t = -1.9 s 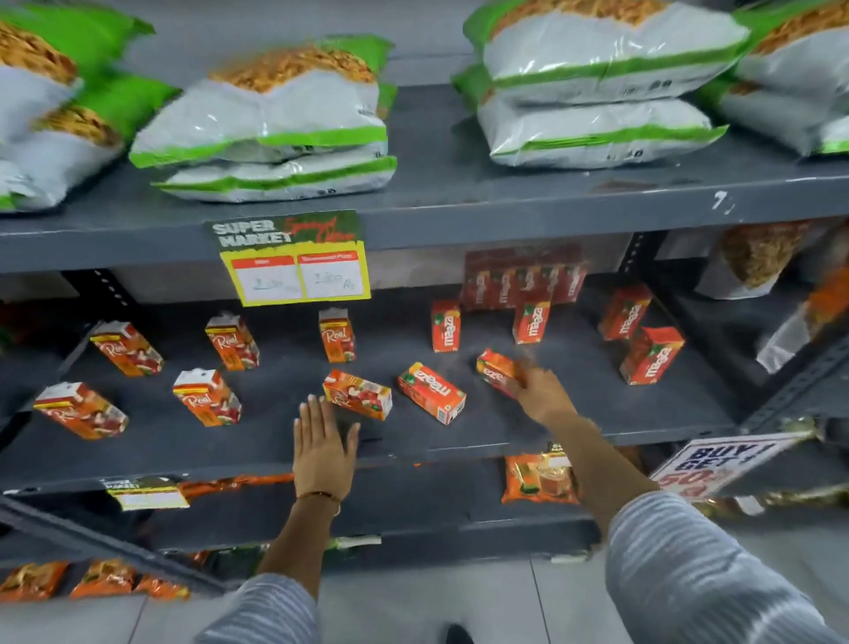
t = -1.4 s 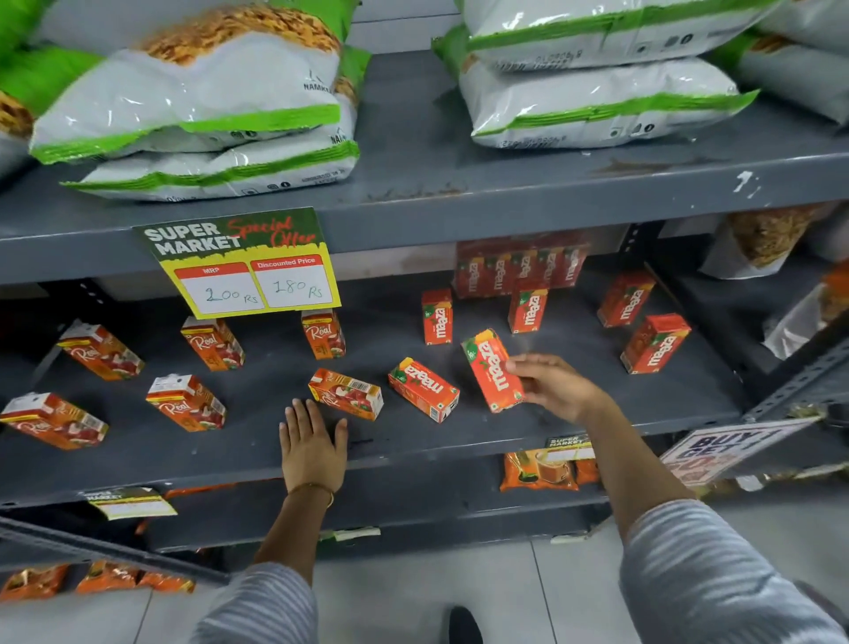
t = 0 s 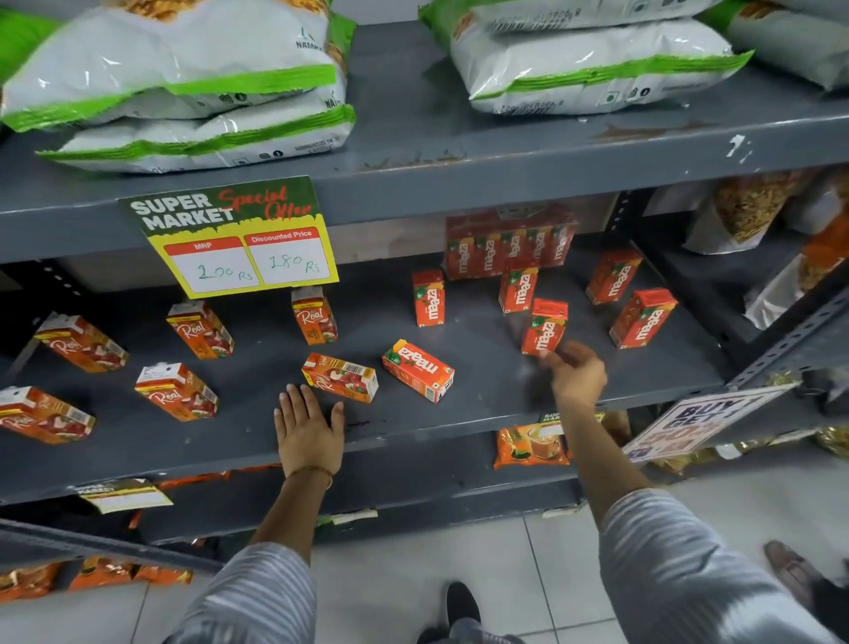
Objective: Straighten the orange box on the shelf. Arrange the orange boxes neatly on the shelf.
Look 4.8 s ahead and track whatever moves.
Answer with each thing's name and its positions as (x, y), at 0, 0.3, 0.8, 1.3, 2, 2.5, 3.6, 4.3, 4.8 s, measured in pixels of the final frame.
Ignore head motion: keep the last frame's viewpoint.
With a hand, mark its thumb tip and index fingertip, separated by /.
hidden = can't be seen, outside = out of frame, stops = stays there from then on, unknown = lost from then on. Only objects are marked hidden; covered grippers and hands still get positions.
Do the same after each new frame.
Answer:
red-orange Maaza juice carton: (418, 369) (417, 370) (409, 388) (418, 341) (438, 339) stops
orange Real juice carton: (340, 377) (340, 377) (340, 377) (340, 377) (340, 377) (340, 377) (252, 370) (303, 368) (321, 364)
left hand: (335, 404)/(298, 386) (335, 404)/(297, 385) (336, 404)/(297, 385) (337, 404)/(299, 386) (337, 403)/(298, 383) (304, 413)/(278, 385) (282, 425)/(265, 391) (283, 426)/(263, 389) (237, 433)/(220, 417)
right hand: (542, 354)/(560, 351) (443, 368)/(460, 362) (425, 392)/(431, 390) (444, 389)/(423, 350) (445, 373)/(455, 350) (448, 376)/(470, 357) (264, 396)/(262, 370) (312, 393)/(320, 365) (304, 398)/(329, 371)

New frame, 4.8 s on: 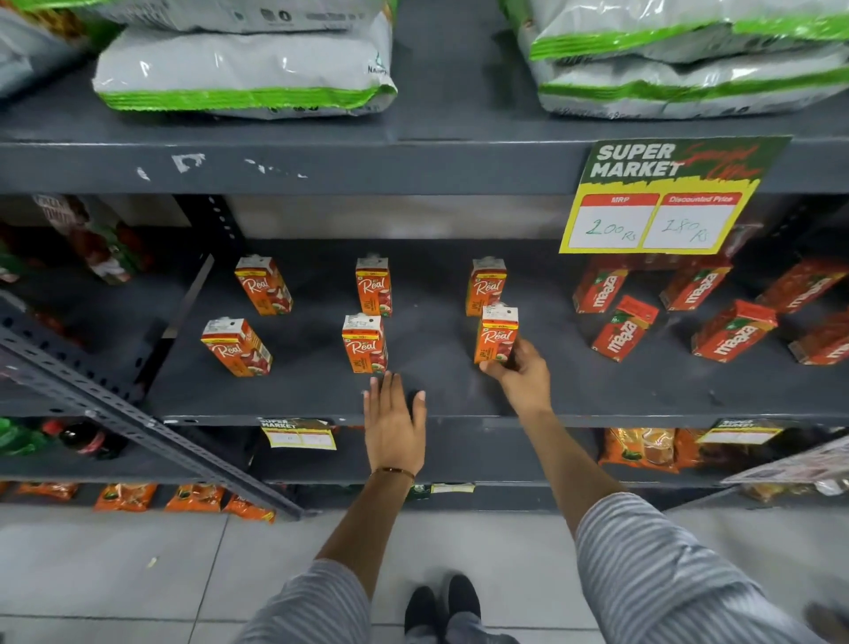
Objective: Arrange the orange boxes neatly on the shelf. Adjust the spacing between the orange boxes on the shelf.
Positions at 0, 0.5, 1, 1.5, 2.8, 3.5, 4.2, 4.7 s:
left hand: (417, 391)/(392, 373) (391, 367)/(341, 358) (388, 364)/(351, 363) (386, 363)/(351, 363) (267, 365)/(230, 368) (347, 391)/(293, 385) (630, 366)/(575, 334) (631, 353)/(584, 350)
right hand: (480, 367)/(498, 344) (460, 358)/(491, 347) (463, 353)/(491, 353) (463, 355)/(493, 353) (462, 358)/(495, 350) (478, 386)/(511, 358) (705, 370)/(734, 357) (703, 341)/(718, 341)

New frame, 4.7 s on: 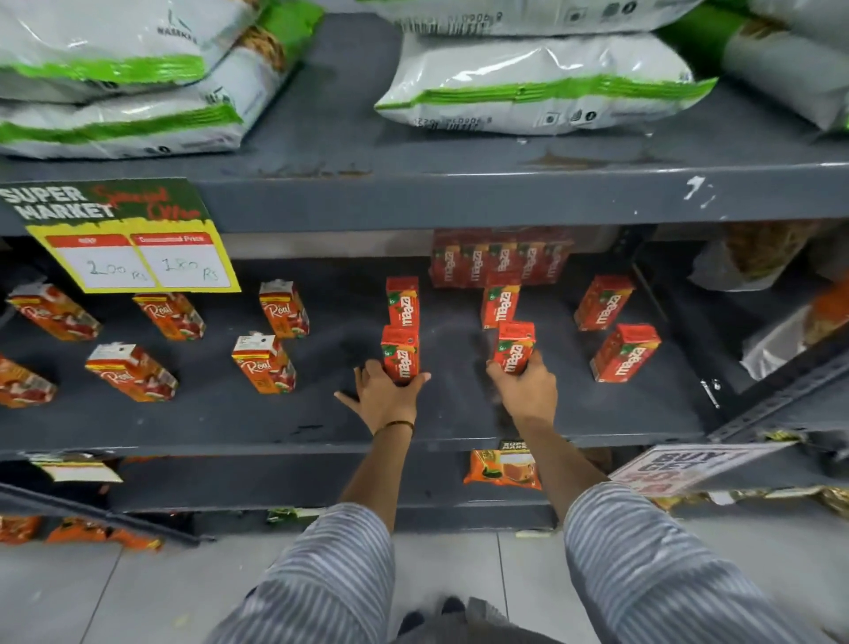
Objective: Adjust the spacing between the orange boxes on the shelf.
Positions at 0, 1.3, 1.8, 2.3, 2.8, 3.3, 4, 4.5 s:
left hand: (426, 374)/(385, 372) (420, 377)/(385, 368) (420, 377)/(385, 368) (422, 377)/(386, 369) (423, 377)/(389, 372) (423, 379)/(386, 375) (414, 395)/(365, 369) (413, 396)/(366, 369)
right hand: (489, 362)/(513, 360) (482, 372)/(515, 365) (484, 372)/(516, 366) (482, 376)/(516, 365) (506, 392)/(540, 367) (510, 392)/(541, 367) (594, 372)/(619, 371) (593, 374)/(623, 369)

